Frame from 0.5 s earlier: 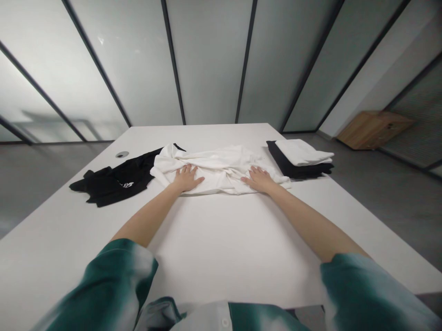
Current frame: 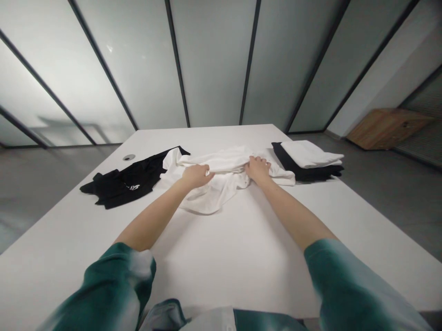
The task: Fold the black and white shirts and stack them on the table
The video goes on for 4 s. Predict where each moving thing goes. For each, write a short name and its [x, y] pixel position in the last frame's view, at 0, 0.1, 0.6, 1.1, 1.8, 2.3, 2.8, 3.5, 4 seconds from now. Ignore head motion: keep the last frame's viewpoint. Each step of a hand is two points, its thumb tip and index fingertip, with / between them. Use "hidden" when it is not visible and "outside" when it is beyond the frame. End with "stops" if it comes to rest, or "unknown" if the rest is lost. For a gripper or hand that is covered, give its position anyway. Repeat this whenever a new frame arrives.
white T-shirt: [222, 175] [221, 175] [223, 186] [226, 192] [229, 194] [230, 193] [228, 192] [225, 197] [221, 194]
left hand: [211, 176]/[206, 171] [204, 170]/[198, 161] [222, 199]/[216, 193] [214, 183]/[212, 172] [184, 169]/[179, 170] [183, 167]/[180, 165] [175, 157]/[171, 150] [192, 164]/[191, 159] [189, 150]/[188, 148]
right hand: [247, 164]/[250, 159] [236, 165]/[243, 160] [228, 171]/[225, 163] [235, 179]/[238, 169] [266, 168]/[268, 170] [261, 162]/[262, 164] [285, 143]/[287, 142] [249, 165]/[250, 161] [247, 149]/[249, 149]

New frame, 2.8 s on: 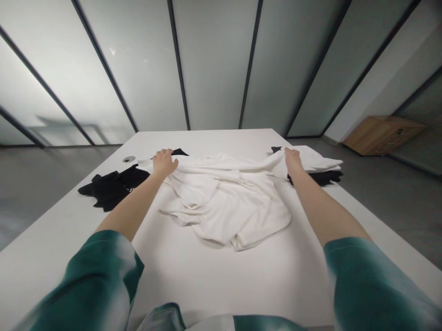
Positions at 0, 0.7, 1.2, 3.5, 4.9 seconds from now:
left hand: [176, 159]/[171, 152] [192, 166]/[191, 161] [190, 152]/[188, 150] [206, 182]/[205, 176] [206, 182]/[205, 176]
right hand: [285, 148]/[287, 147] [249, 169]/[251, 165] [248, 153]/[249, 152] unknown

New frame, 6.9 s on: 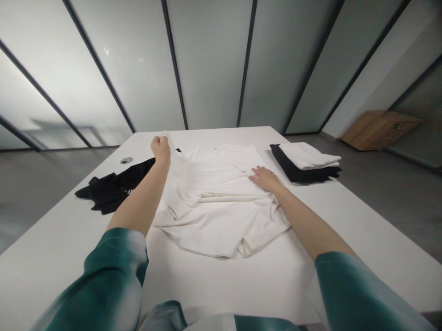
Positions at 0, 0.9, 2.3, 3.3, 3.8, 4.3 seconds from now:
white T-shirt: [221, 196] [223, 198] [222, 182] [225, 178] [223, 176] [224, 189]
right hand: [249, 177]/[251, 169] [239, 172]/[242, 165] [263, 186]/[265, 185] [297, 151]/[290, 152] [265, 176]/[265, 171] [274, 190]/[270, 183]

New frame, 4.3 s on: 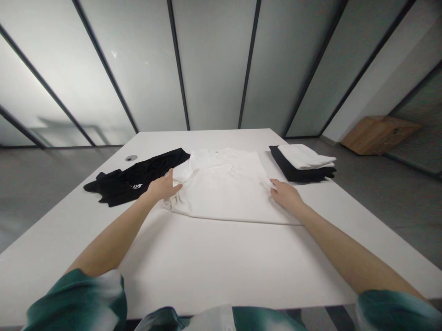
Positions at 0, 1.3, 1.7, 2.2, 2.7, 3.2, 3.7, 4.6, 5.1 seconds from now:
white T-shirt: [225, 187] [225, 172] [227, 172] [228, 170] [227, 173] [225, 173] [228, 190] [222, 191] [224, 175]
left hand: [180, 186]/[171, 171] [184, 180]/[173, 178] [184, 182]/[181, 181] [177, 178]/[169, 178] [171, 180]/[166, 176] [192, 192]/[191, 186] [210, 177]/[210, 173] [215, 160]/[213, 160] [193, 135]/[193, 135]
right hand: [273, 189]/[270, 182] [266, 180]/[270, 175] [278, 183]/[280, 186] [282, 178]/[284, 179] [284, 182]/[283, 176] [262, 191]/[258, 184] [278, 180]/[282, 189] [244, 195]/[246, 196] [268, 144]/[270, 148]

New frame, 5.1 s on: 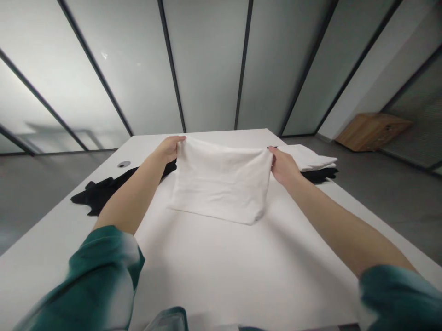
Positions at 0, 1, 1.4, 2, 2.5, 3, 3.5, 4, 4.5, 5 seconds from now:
white T-shirt: [221, 180] [221, 180] [222, 181] [220, 177] [231, 186] [230, 187] [226, 156] [228, 179] stops
left hand: [187, 139]/[187, 139] [188, 185]/[192, 181] [187, 191]/[187, 179] [208, 198]/[206, 187] [218, 177]/[214, 174] [213, 172]/[209, 169] [205, 138]/[205, 131] [192, 181]/[192, 181] [217, 190]/[214, 181] [216, 190]/[207, 178]
right hand: [266, 146]/[268, 151] [254, 181]/[252, 180] [256, 183]/[254, 180] [238, 190]/[234, 190] [257, 176]/[260, 183] [254, 178]/[253, 178] [257, 143]/[256, 136] [265, 183]/[262, 182] [242, 185]/[241, 179] [250, 180]/[255, 180]

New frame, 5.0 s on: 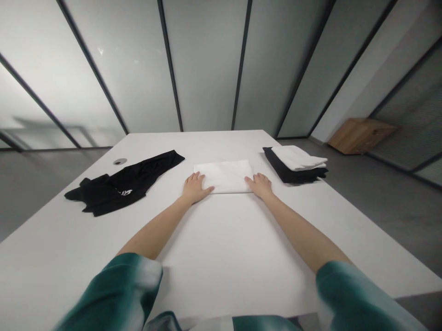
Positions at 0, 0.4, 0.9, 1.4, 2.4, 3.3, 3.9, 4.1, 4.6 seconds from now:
white T-shirt: [224, 177] [226, 178] [230, 179] [297, 121] [305, 159] stops
black T-shirt with white print: [122, 184] [122, 184] [122, 184] [122, 184] [122, 184] [122, 184] [124, 184] [160, 174] [213, 173]
left hand: [212, 187]/[204, 176] [213, 186]/[204, 176] [204, 176]/[203, 174] [204, 178]/[204, 176] [206, 182]/[205, 178] [192, 181]/[187, 173] [157, 177]/[158, 176] [191, 181]/[194, 181] [207, 194]/[214, 182]
right hand: [246, 179]/[251, 178] [247, 174]/[244, 173] [245, 177]/[241, 176] [305, 114]/[303, 104] unknown

